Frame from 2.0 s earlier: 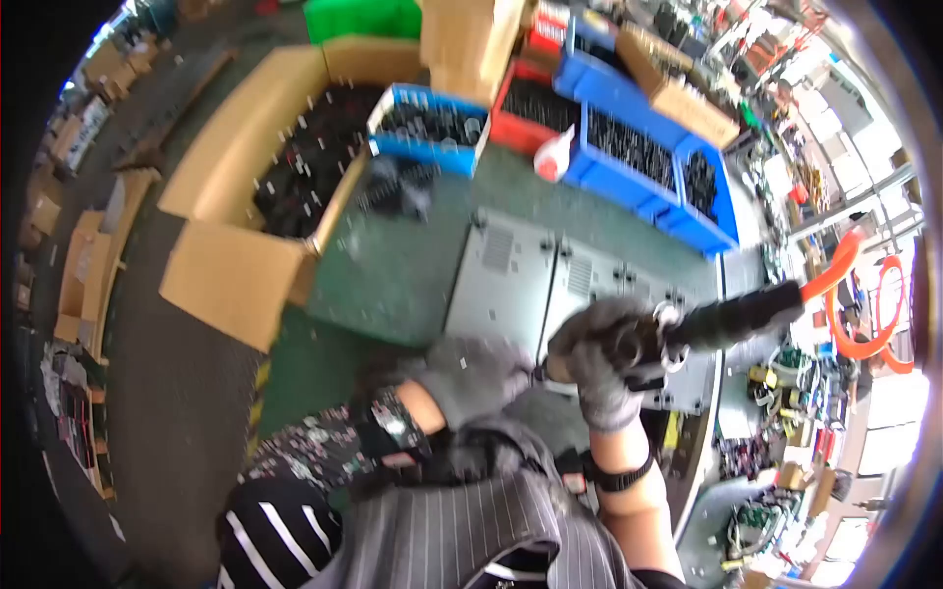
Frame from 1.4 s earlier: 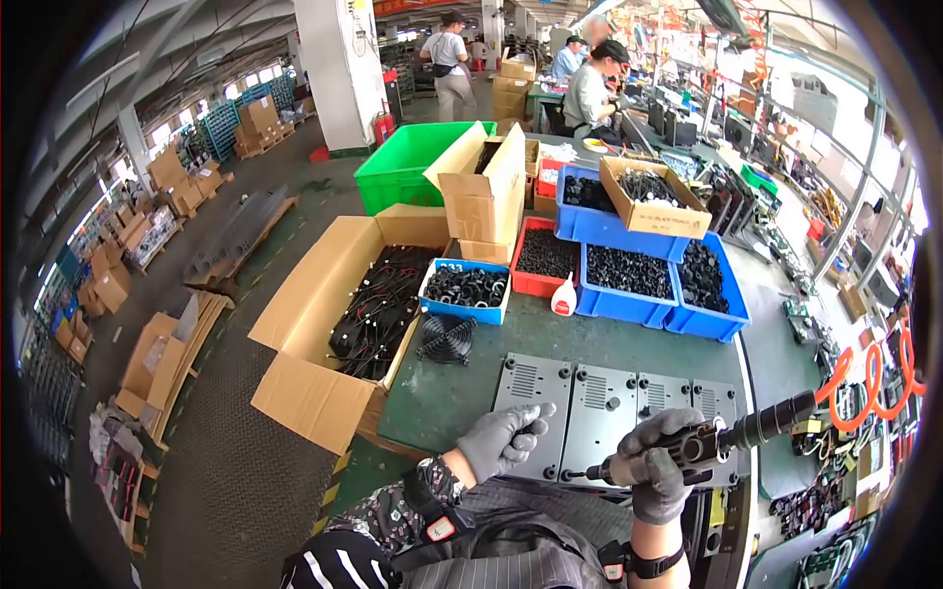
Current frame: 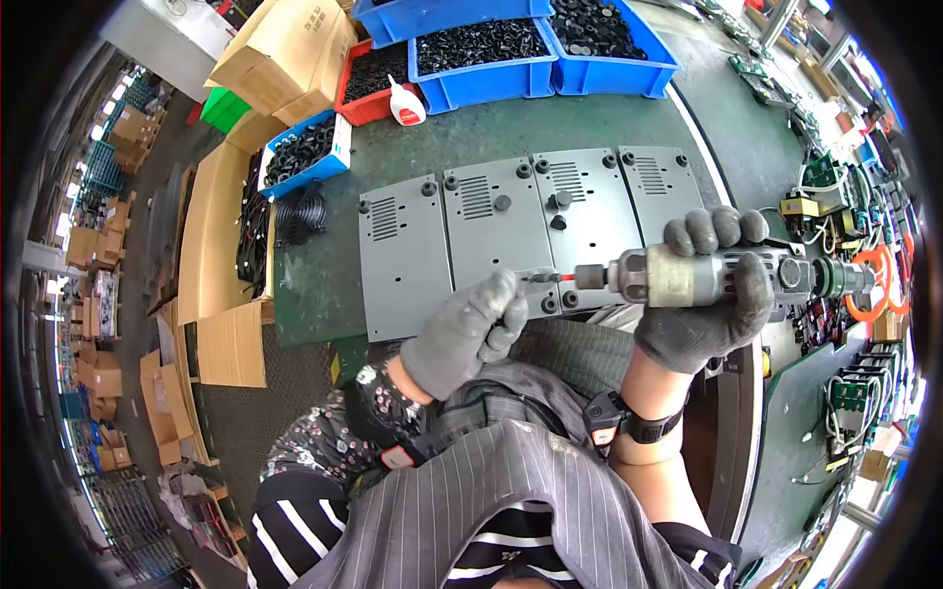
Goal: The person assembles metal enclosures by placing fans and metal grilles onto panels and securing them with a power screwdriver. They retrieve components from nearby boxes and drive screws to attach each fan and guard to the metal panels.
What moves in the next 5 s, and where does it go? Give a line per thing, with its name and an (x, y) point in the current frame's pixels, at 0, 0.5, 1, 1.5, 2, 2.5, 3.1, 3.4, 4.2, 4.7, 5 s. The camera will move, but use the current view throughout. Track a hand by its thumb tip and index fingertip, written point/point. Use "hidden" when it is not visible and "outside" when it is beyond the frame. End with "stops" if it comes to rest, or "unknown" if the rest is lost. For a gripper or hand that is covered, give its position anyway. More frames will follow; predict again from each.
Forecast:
pneumatic power screwdriver: (700, 277) (688, 281) (521, 266) (346, 279) (300, 274) (277, 306) (658, 271) (698, 281) (768, 306) (804, 372) (755, 354)
black rubber foot: (502, 203) (456, 246) (410, 291) (368, 335) stops
left hand: (505, 290)/(528, 285) (503, 203)/(498, 191) (370, 307)/(371, 298) (367, 345)/(367, 323) (368, 339)/(365, 323) (372, 340)/(370, 327) (333, 49)/(352, 68) (326, 40)/(347, 51) (629, 76)/(620, 57) (522, 305)/(521, 312) (433, 357)/(437, 343)
right hand: (758, 276)/(758, 224) (734, 270)/(735, 217) (544, 248)/(540, 169) (322, 278)/(333, 223) (296, 315)/(273, 277) (268, 334)/(275, 267) (661, 276)/(655, 235) (705, 273)/(697, 243) (768, 310)/(759, 279) (781, 352)/(799, 345) (737, 342)/(756, 332)

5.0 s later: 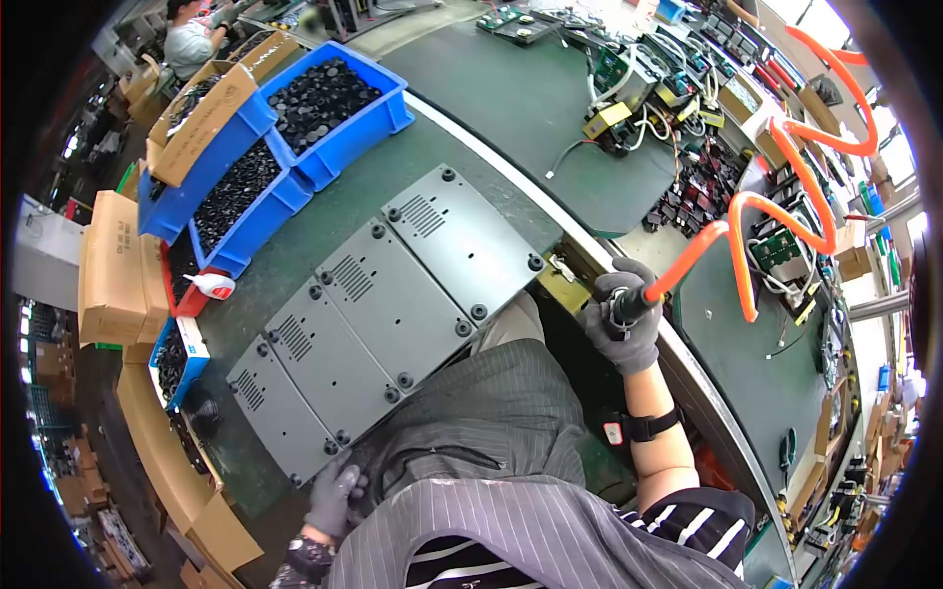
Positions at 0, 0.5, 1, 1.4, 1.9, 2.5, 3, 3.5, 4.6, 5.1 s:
gray L-shaped metal panel: (280, 412) (282, 409) (240, 444) (231, 336) (297, 371) (309, 354) (287, 301) (285, 303) stops
gray L-shaped metal panel: (334, 368) (332, 360) (307, 405) (209, 399) (242, 418) (255, 395) (237, 343) (243, 347) stops
gray L-shaped metal panel: (395, 305) (395, 305) (378, 322) (378, 258) (467, 219) (431, 242) (391, 194) (399, 192) (396, 179) (396, 179)
gray L-shaped metal panel: (463, 243) (463, 243) (452, 266) (339, 116) (396, 262) (373, 292) (341, 244) (353, 241) (342, 236) (342, 236)
black rubber foot: (296, 479) (296, 479) (247, 492) hidden hidden hidden hidden hidden hidden hidden
left hand: (353, 471)/(353, 455) (358, 439)/(368, 436) (323, 486)/(332, 485) (238, 505)/(231, 490) (334, 468)/(331, 443) (317, 439)/(307, 424) (288, 381)/(283, 374) (296, 373)/(294, 364) (211, 484)/(203, 478) (220, 462)/(216, 455)
right hand: (597, 307)/(610, 287) (605, 352)/(638, 323) (464, 364)/(457, 357) (482, 255)/(482, 253) (485, 303)/(483, 291) (468, 303)/(467, 307) (427, 257)/(418, 260) (436, 239)/(433, 238) (492, 203)/(489, 191) (513, 187)/(507, 174)

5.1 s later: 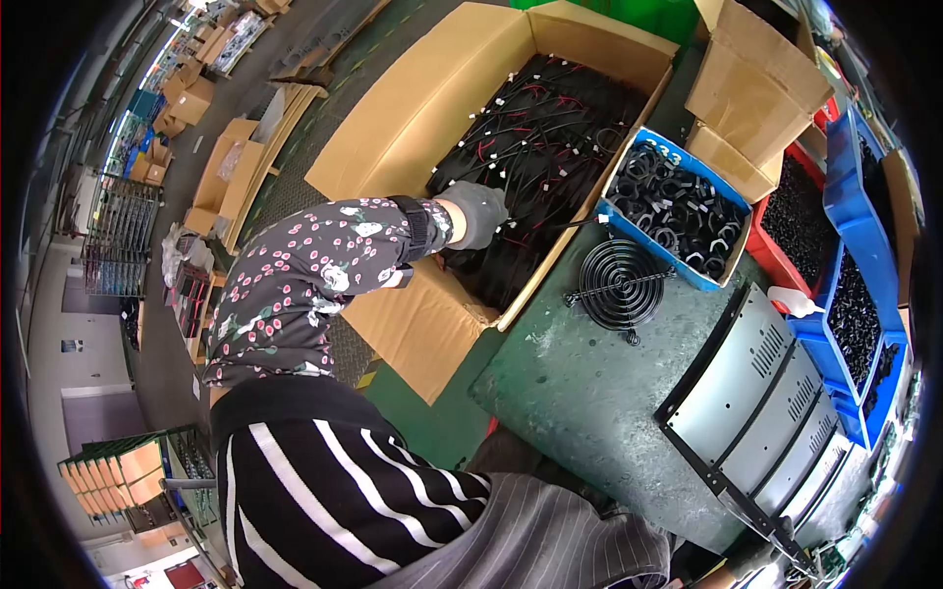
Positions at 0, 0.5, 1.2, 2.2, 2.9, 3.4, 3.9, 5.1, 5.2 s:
black cooling fan: hidden hidden hidden (565, 188) (803, 485) (795, 478) stops
black cooling fan: hidden hidden hidden (500, 140) (816, 409) (808, 395) stops
black cooling fan: hidden hidden hidden (445, 146) (790, 460) (782, 464) stops
black cooling fan with round label: hidden hidden hidden hidden hidden hidden hidden (726, 410) (748, 396)
left hand: (483, 238)/(483, 220) (490, 220)/(501, 184) (536, 203)/(521, 195) unknown

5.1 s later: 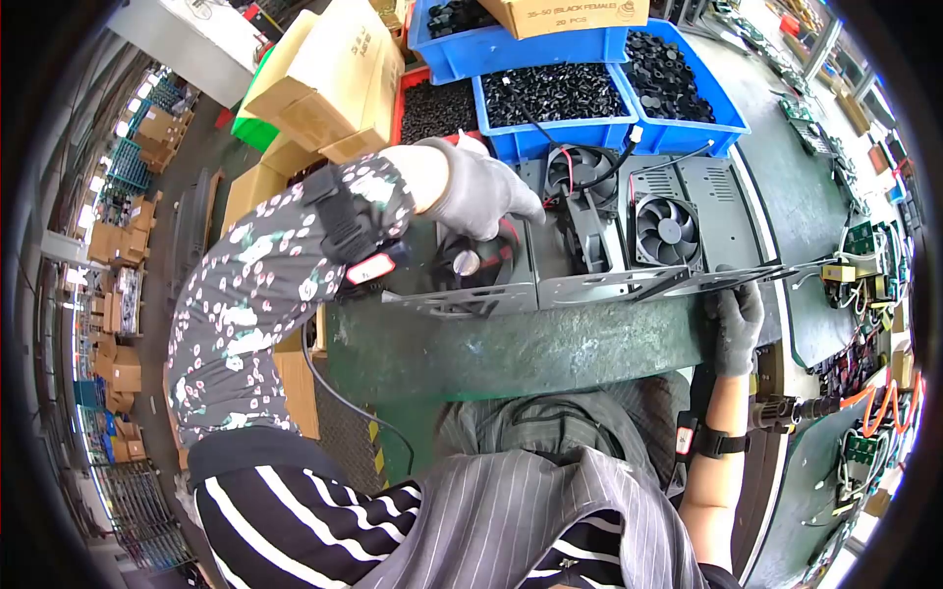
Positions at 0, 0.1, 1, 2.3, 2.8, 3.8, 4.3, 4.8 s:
pneumatic power screwdriver: (781, 412) (781, 412) (781, 412) (781, 412) (780, 419) (777, 431) (780, 458) (714, 448)
black cooling fan with round label: (471, 261) (483, 229) stops
handful of black screws: hidden hidden hidden (559, 82) (583, 161) (614, 358) (640, 345) (648, 352)
left hand: (484, 225)/(525, 220) (491, 186)/(543, 165) (604, 105)/(597, 93) (575, 62)/(584, 72) (588, 347)/(604, 367) (629, 336)/(651, 334) (653, 319)/(669, 318) (666, 318)/(673, 328)
right hand: (722, 285)/(721, 271) (721, 287)/(720, 271) (725, 283)/(720, 280) (724, 298)/(718, 280) (794, 372)/(822, 356) (759, 413)/(749, 420) (770, 500)/(780, 445) (711, 473)/(700, 440)

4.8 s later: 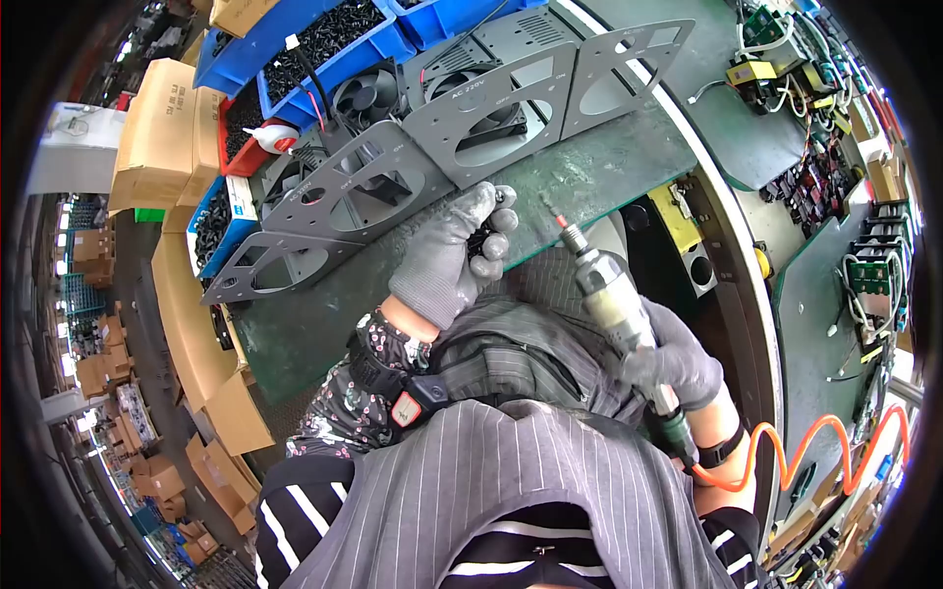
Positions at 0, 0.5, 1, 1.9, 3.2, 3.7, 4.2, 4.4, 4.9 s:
pneumatic power screwdriver: (626, 327) (630, 332) (658, 315) (767, 293) (660, 363) (696, 332) (766, 217) (758, 195) (740, 191)
round wire fan grille: hidden hidden hidden hidden (467, 259) (571, 210) (648, 91) (645, 82) (647, 70)
left hand: (483, 191)/(504, 199) (515, 193)/(534, 196) (533, 209)/(554, 219) (368, 370)/(361, 358) (448, 271)/(406, 285) (575, 220)/(529, 225) (602, 119)/(600, 113) (603, 113)/(598, 105) (435, 95)/(432, 96)
right hand: (629, 364)/(608, 322) (627, 400)/(602, 336) (663, 391)/(615, 309) (790, 330)/(747, 238) (655, 430)/(630, 330) (687, 397)/(658, 316) (764, 265)/(731, 213) (760, 243)/(723, 194) (746, 238)/(708, 188)

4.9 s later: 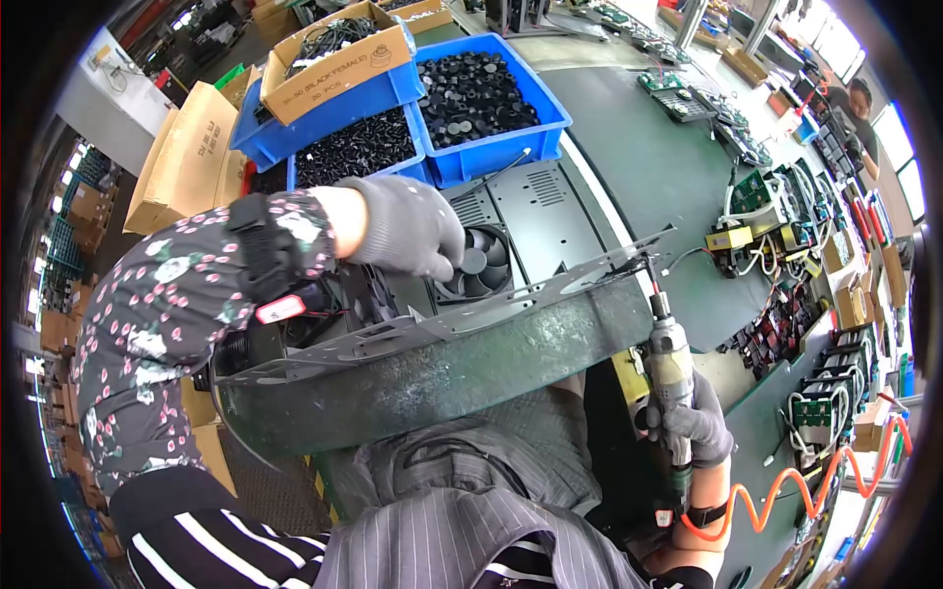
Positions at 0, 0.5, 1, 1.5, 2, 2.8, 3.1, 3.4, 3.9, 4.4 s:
pneumatic power screwdriver: (672, 386) (669, 375) (669, 374) (672, 377) (680, 377) (686, 372) (685, 370) (683, 369) (649, 384) (620, 403)
black cooling fan: (474, 261) (474, 263) (478, 245) (571, 262) (579, 275) (587, 265) (585, 265) (587, 264) (605, 270) (599, 271)
round wire fan grille: (625, 269) (636, 258) (626, 269) (627, 270) (622, 275) (619, 272) (617, 271) (616, 274) (600, 278) (600, 278)
left hand: (447, 272)/(443, 262) (442, 284)/(400, 263) (448, 252)/(428, 249) (629, 229)/(620, 216) (608, 263)/(582, 261) (607, 252)/(581, 255) (606, 254)/(583, 255) (607, 255)/(584, 253) (592, 280)/(542, 257) (596, 270)/(529, 260)
right hand: (670, 419)/(654, 366) (666, 422)/(652, 367) (664, 420)/(651, 367) (669, 420)/(651, 365) (681, 420)/(657, 376) (688, 414)/(662, 374) (690, 416)/(661, 370) (686, 415)/(664, 367) (639, 403)/(636, 395) (608, 433)/(600, 397)

